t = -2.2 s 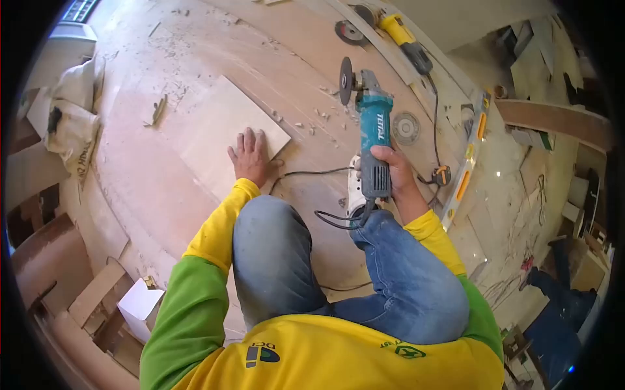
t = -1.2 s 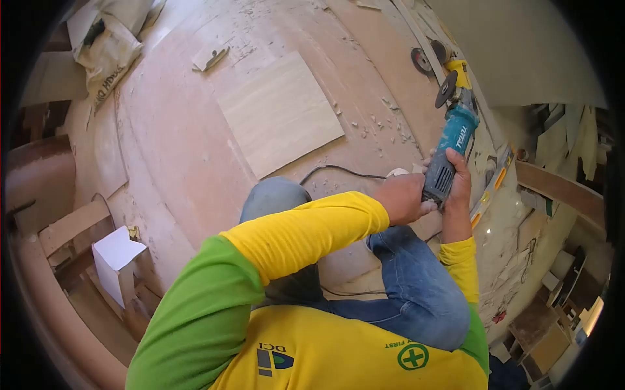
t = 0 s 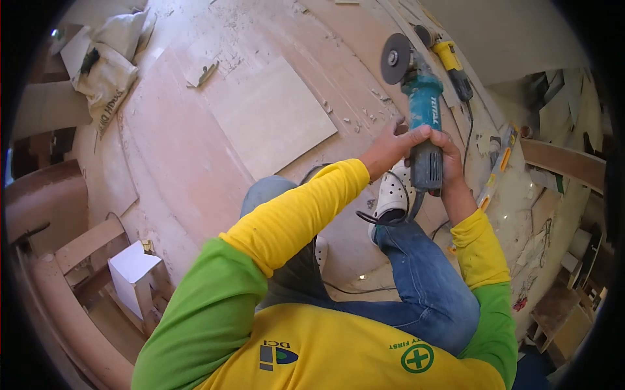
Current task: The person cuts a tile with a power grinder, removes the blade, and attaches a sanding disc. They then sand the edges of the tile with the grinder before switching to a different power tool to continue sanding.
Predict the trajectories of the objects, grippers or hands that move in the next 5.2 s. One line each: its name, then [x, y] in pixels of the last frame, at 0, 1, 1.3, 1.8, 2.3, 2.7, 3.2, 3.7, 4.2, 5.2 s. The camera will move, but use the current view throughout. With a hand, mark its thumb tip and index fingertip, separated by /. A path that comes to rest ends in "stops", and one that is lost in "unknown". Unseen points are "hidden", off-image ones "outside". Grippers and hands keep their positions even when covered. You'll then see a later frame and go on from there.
teal angle grinder: [424, 117] [335, 105] [335, 106] [342, 117] [355, 136] [354, 136] [349, 140] [314, 140] [330, 140] [355, 131]
black abrasive disc: [395, 58] [282, 42] [285, 41] [310, 49] [336, 71] [324, 73] [318, 71] [278, 83] [304, 80] [338, 72]
black disc with red label: [407, 48] [407, 48] [407, 48] [407, 48] [407, 48] [407, 48] [407, 48] [405, 45] [409, 65] [413, 89]
small metal lock nut: [393, 58] [278, 42] [283, 42] [309, 49] [335, 70] [323, 70] [315, 69] [276, 83] [302, 79] [338, 70]
left hand: [426, 125]/[407, 120] [340, 79]/[335, 75] [347, 80]/[332, 68] [358, 91]/[345, 81] [377, 118]/[368, 111] [367, 111]/[359, 113] [362, 115]/[358, 116] [322, 118]/[318, 119] [341, 120]/[336, 120] [360, 102]/[326, 93]
right hand: [435, 132]/[411, 128] [403, 157]/[402, 158] [402, 160]/[402, 158] [400, 160]/[402, 156] [399, 158]/[401, 155] [398, 157]/[401, 155] [414, 98]/[415, 97] [405, 51]/[414, 52] [428, 66]/[425, 70] [366, 178]/[363, 159]

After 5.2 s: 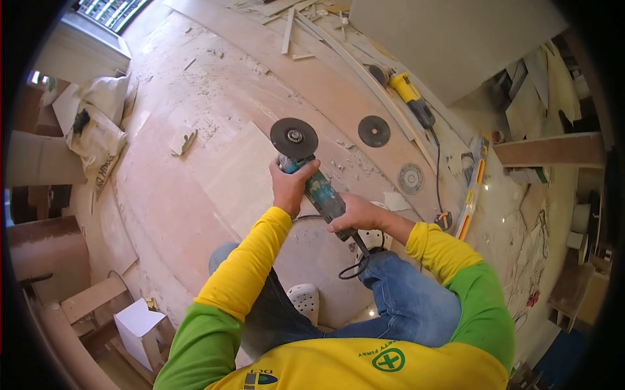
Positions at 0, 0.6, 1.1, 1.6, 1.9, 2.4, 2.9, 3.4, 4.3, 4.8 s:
teal angle grinder: [317, 188] [366, 224] [377, 230] [366, 233] [365, 225] [366, 225] [367, 226] [374, 223] [363, 220] [366, 222]
black abrasive disc: [294, 137] [343, 178] [358, 190] [344, 176] [341, 180] [344, 182] [346, 185] [355, 184] [349, 177] [354, 178]
small metal lock nut: [294, 136] hidden hidden hidden hidden hidden hidden [360, 179] hidden hidden
left hand: [316, 162]/[289, 156] [363, 201]/[343, 199] [376, 207]/[365, 202] [367, 220]/[362, 202] [358, 230]/[359, 205] [367, 207]/[368, 202] [364, 208]/[365, 203] [374, 201]/[363, 198] [363, 200]/[365, 200] [367, 204]/[368, 200]
right hand: [331, 229]/[329, 211] [327, 174]/[345, 155] [345, 182]/[352, 175] [343, 183]/[359, 168] [345, 191]/[347, 175] [358, 186]/[357, 179] [356, 187]/[352, 183] [364, 184]/[357, 178] [370, 166]/[369, 176] [358, 183]/[365, 192]

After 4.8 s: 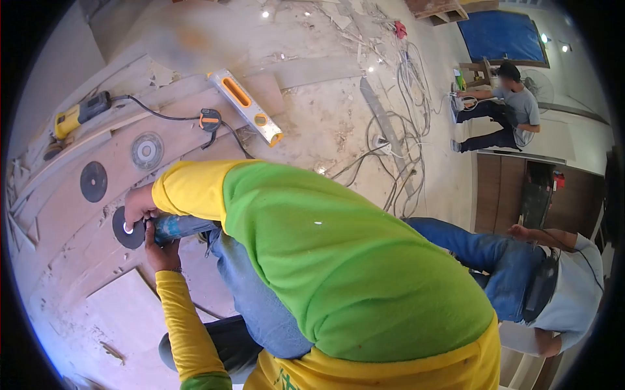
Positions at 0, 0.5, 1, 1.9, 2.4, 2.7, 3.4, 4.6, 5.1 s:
black abrasive disc: [128, 227] [117, 194] [92, 183] stops
silver diamond cutting blade: [146, 151] [146, 151] [149, 153] [152, 155] [136, 172] [138, 169] [131, 172] [144, 252] [129, 243]
left hand: [152, 226]/[153, 216] [150, 225]/[155, 218] [143, 227]/[148, 225] [145, 226]/[151, 223] [144, 228]/[156, 229] [145, 232]/[156, 235] [154, 242]/[147, 255] [161, 243]/[168, 248] [144, 252]/[142, 257]
right hand: [128, 235]/[142, 222] [121, 196]/[129, 196] [91, 183]/[100, 181] [152, 154]/[148, 132] [131, 165]/[134, 159] [133, 163]/[137, 158] [125, 161]/[130, 160] [137, 250]/[140, 241] [121, 236]/[127, 232]

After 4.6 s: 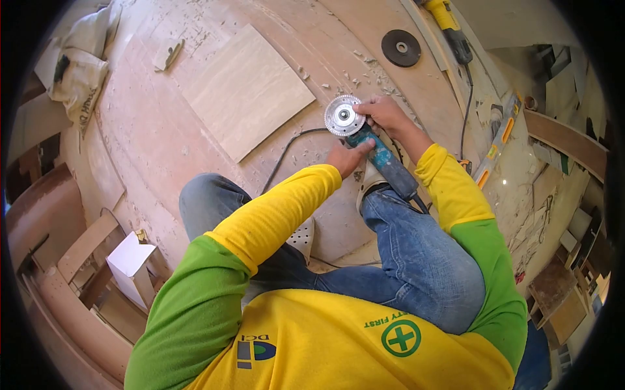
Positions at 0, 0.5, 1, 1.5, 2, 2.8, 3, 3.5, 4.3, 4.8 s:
silver diamond cutting blade: [345, 115] [356, 98] [370, 85] [359, 94] [348, 114] [343, 116] [343, 116] [339, 118] stops
left hand: [373, 144]/[350, 142] [352, 119]/[340, 114] [344, 103]/[333, 103] [340, 103]/[340, 110] [308, 91]/[319, 104] [340, 114]/[334, 112] [339, 111]/[334, 111] [370, 146]/[358, 154] stops
right hand: [354, 110]/[361, 112] [371, 93]/[373, 99] [386, 84]/[386, 89] [376, 88]/[378, 94] [359, 106]/[363, 110] [352, 111]/[360, 116] [357, 111]/[362, 114] [346, 109]/[341, 104] [347, 119]/[340, 110] [350, 121]/[342, 109]

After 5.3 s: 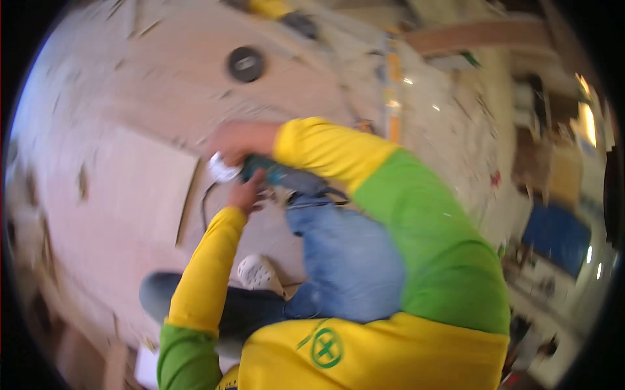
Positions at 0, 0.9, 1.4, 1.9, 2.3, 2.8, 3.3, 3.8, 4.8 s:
teal angle grinder: [278, 175] [276, 174] [276, 174] [277, 172] [277, 173] [273, 173] [275, 165] [275, 157] [228, 261]
silver diamond cutting blade: [223, 167] [223, 164] [224, 163] [225, 162] [226, 160] [222, 154] [224, 130] [242, 113] [212, 186]
left hand: [262, 168]/[262, 178] [264, 168]/[263, 178] [265, 170]/[262, 180] [267, 172]/[262, 181] [265, 169]/[260, 182] [254, 159]/[244, 156] [260, 146]/[248, 148] [276, 139]/[260, 130] [213, 196]/[242, 184]
right hand: [230, 161]/[221, 160] [234, 160]/[228, 159] [228, 159]/[225, 148] [232, 159]/[225, 155] [232, 152]/[227, 144] [227, 152]/[224, 142] [217, 140]/[216, 117] [239, 137]/[236, 101] [234, 230]/[200, 192]

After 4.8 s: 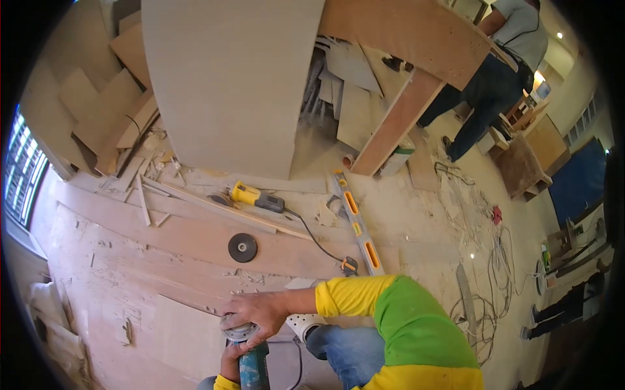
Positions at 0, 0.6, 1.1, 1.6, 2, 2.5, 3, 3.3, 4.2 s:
teal angle grinder: [253, 366] [239, 385] outside [248, 376] [226, 330] [220, 295] [283, 259] [282, 256] [309, 261]
silver diamond cutting blade: [237, 330] [225, 356] [213, 359] [221, 341] [176, 304] [180, 284] [247, 248] [250, 245] [284, 243]
small metal lock nut: hidden hidden hidden hidden hidden hidden [246, 248] [249, 245] [284, 241]
left hand: [239, 335]/[257, 328] [229, 357]/[251, 346] [226, 357]/[252, 351] [254, 352]/[261, 338] [208, 305]/[194, 301] [214, 297]/[203, 283] [196, 305]/[197, 292] [189, 309]/[191, 296] [255, 307]/[253, 305]
right hand: [255, 351]/[230, 333] [244, 360]/[207, 346] [230, 355]/[211, 334] [241, 337]/[228, 319] [216, 317]/[211, 274] [268, 308]/[255, 276] [311, 263]/[306, 246] [305, 263]/[302, 246] [387, 329]/[395, 321]

